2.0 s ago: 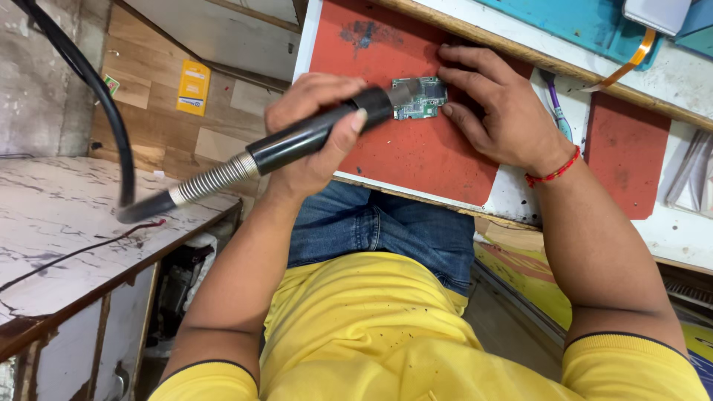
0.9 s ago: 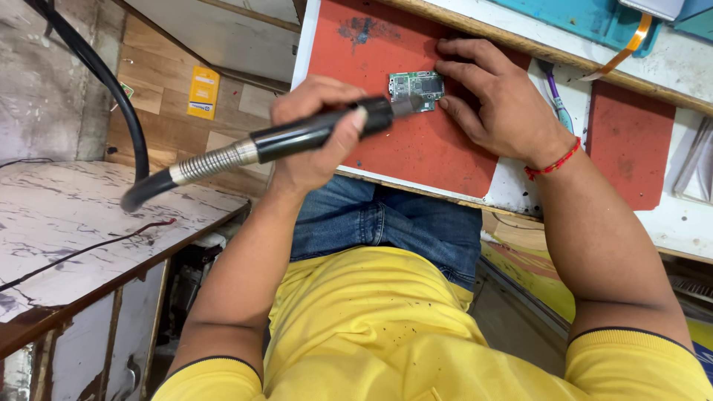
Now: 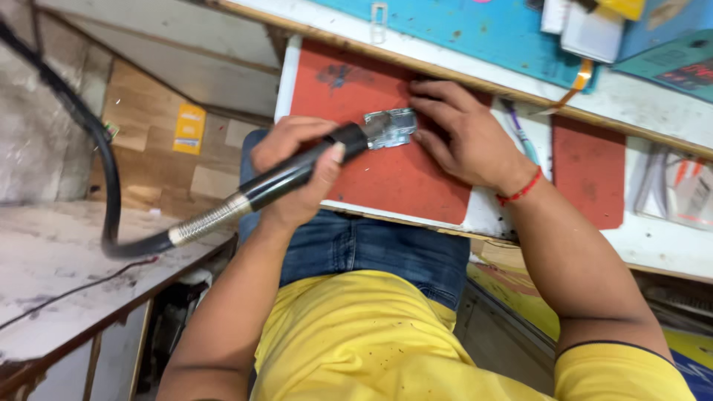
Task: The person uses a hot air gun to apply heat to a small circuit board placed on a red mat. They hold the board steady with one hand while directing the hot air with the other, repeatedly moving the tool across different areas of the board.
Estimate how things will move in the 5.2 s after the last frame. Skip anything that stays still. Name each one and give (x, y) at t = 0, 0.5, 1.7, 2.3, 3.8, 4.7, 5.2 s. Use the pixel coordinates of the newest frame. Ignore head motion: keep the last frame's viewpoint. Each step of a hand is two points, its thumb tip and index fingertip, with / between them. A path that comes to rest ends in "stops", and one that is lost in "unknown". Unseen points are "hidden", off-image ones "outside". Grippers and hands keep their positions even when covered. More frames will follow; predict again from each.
black hot air gun: (292, 173) (278, 154) (280, 165) (262, 153) (275, 156) (283, 165) (284, 162)
small green circuit board: (390, 127) (390, 114) (390, 108) (393, 113) (393, 118) (386, 118) (384, 112)
left hand: (342, 140)/(335, 118) (330, 128)/(320, 109) (327, 137)/(323, 120) (307, 129)/(303, 115) (325, 134)/(314, 118) (335, 145)/(324, 124) (335, 145)/(326, 124)
right hand: (416, 125)/(412, 87) (418, 125)/(410, 88) (421, 117)/(410, 84) (406, 136)/(404, 89) (420, 134)/(402, 90) (415, 123)/(405, 90) (412, 123)/(407, 90)

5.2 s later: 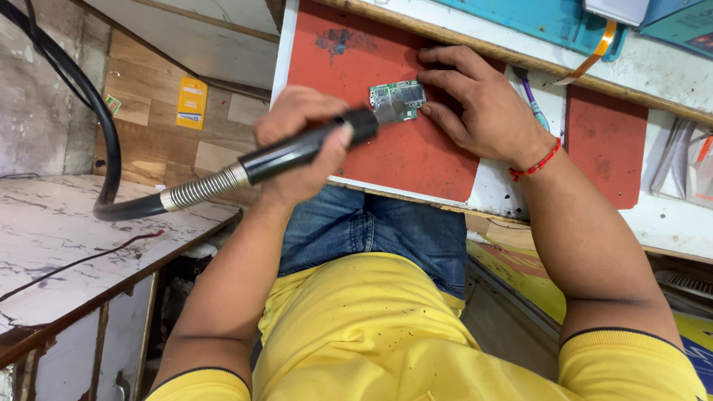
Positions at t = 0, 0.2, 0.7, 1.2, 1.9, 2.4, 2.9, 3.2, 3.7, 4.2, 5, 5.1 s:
black hot air gun: (296, 149) (298, 155) (298, 157) (295, 156) (288, 152) (294, 160) (299, 157) (314, 161) (302, 158) stops
small green circuit board: (398, 99) (399, 98) (400, 98) (410, 93) (416, 87) (410, 97) (406, 93) stops
left hand: (348, 132)/(339, 110) (347, 134)/(338, 112) (346, 127)/(335, 105) (344, 131)/(336, 114) (336, 121)/(328, 107) (346, 131)/(333, 112) (353, 136)/(341, 119) (364, 145)/(352, 123) (358, 137)/(345, 121) stops
right hand: (426, 110)/(421, 76) (426, 109)/(419, 73) (427, 110)/(419, 71) (425, 127)/(421, 65) (433, 114)/(427, 65) (439, 117)/(420, 71) (434, 113)/(423, 65) (436, 104)/(424, 63) stops

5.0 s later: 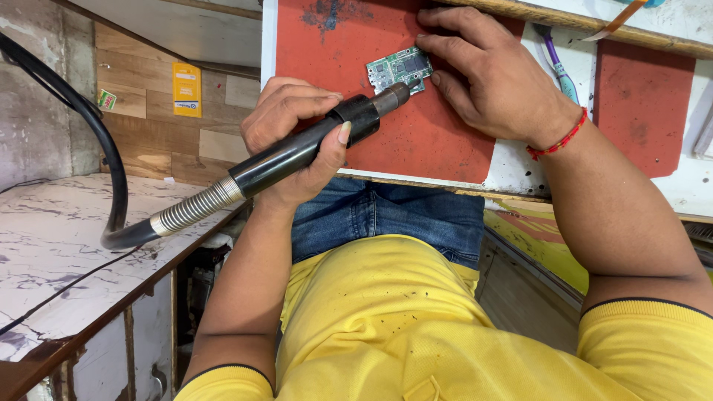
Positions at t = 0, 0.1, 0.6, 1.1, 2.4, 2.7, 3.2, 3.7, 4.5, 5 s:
black hot air gun: (291, 155) (291, 156) (292, 158) (270, 151) (270, 140) (279, 146) (290, 150) (299, 154) (275, 146) (261, 137)
small green circuit board: (399, 71) (399, 72) (398, 74) (402, 71) (416, 75) (414, 67) (411, 73) (409, 76) (405, 83) (413, 78)
left hand: (349, 126)/(333, 109) (350, 128)/(334, 111) (348, 132)/(337, 112) (325, 117)/(315, 102) (324, 114)/(313, 100) (332, 112)/(321, 97) (336, 117)/(321, 96) (348, 123)/(334, 104) (328, 125)/(330, 99) (314, 108)/(310, 91)
right hand: (433, 79)/(424, 42) (433, 79)/(424, 42) (434, 80)/(425, 42) (438, 78)/(426, 40) (437, 96)/(421, 47) (438, 89)/(427, 26) (440, 91)/(425, 35) (443, 88)/(429, 45) (439, 98)/(423, 51) (433, 107)/(418, 49)

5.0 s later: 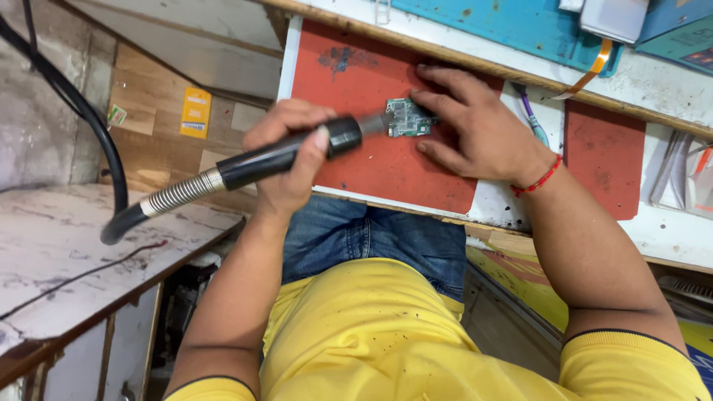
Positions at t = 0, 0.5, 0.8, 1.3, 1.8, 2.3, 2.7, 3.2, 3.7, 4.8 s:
black hot air gun: (277, 157) (289, 168) (290, 172) (283, 161) (280, 160) (286, 161) (298, 161) (302, 169) (285, 172) (277, 166)
small green circuit board: (411, 116) (414, 116) (412, 114) (411, 114) (408, 115) (407, 118) (404, 116) (411, 121) (411, 124) (400, 127)
left hand: (326, 136)/(323, 121) (336, 147)/(332, 130) (344, 153)/(339, 134) (332, 142)/(326, 126) (329, 138)/(324, 125) (333, 140)/(323, 121) (349, 145)/(338, 125) (349, 154)/(347, 128) (332, 162)/(331, 147) (318, 133)/(315, 119)
right hand: (427, 142)/(417, 93) (435, 137)/(419, 91) (433, 138)/(417, 92) (430, 137)/(418, 88) (432, 136)/(418, 89) (430, 133)/(420, 91) (429, 127)/(420, 89) (423, 130)/(420, 92) (429, 137)/(415, 97) (426, 136)/(415, 105)

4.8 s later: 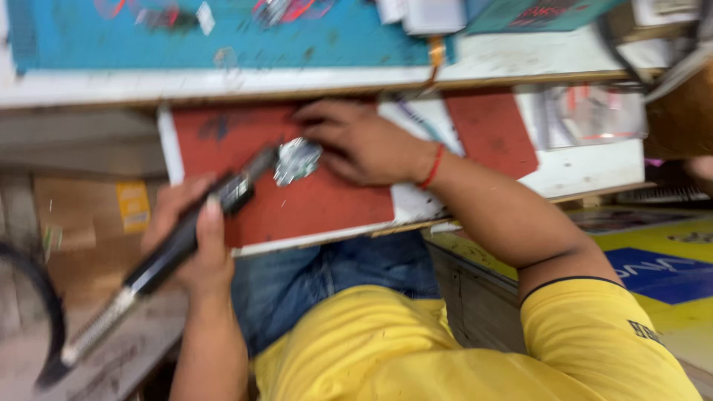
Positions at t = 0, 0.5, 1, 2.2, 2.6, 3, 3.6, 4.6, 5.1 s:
black hot air gun: (178, 245) (158, 234) (167, 225) (170, 231) (177, 231) (166, 225) (168, 230) (176, 231) (181, 226)
small green circuit board: (297, 160) (286, 150) (285, 145) (287, 147) (283, 154) (285, 150) (282, 153) (284, 142) (296, 136)
left hand: (208, 199)/(205, 185) (203, 198)/(198, 182) (208, 190)/(196, 177) (209, 192)/(202, 182) (223, 193)/(215, 183) (202, 185)/(191, 173) (215, 188)/(201, 178) (218, 193)/(205, 183) (215, 186)/(200, 180)
right hand: (325, 160)/(303, 136) (313, 148)/(289, 125) (313, 161)/(283, 125) (318, 152)/(286, 122) (317, 158)/(292, 129) (316, 151)/(290, 125) (312, 147)/(288, 124) (314, 158)/(287, 122) (321, 150)/(289, 117)

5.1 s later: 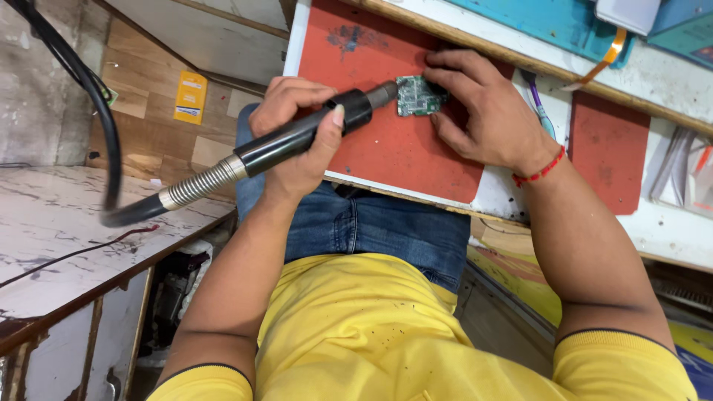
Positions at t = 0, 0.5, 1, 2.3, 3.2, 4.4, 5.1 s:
black hot air gun: (292, 138) (284, 131) (289, 141) (298, 154) (286, 143) (299, 141) (307, 161)
small green circuit board: (422, 95) (422, 96) (413, 77) (420, 102) (410, 106) stops
left hand: (340, 112)/(327, 99) (322, 96)/(311, 82) (348, 124)/(338, 109) (351, 143)/(344, 128) (332, 114)/(322, 99) (350, 118)/(336, 104) (359, 143)/(351, 121)

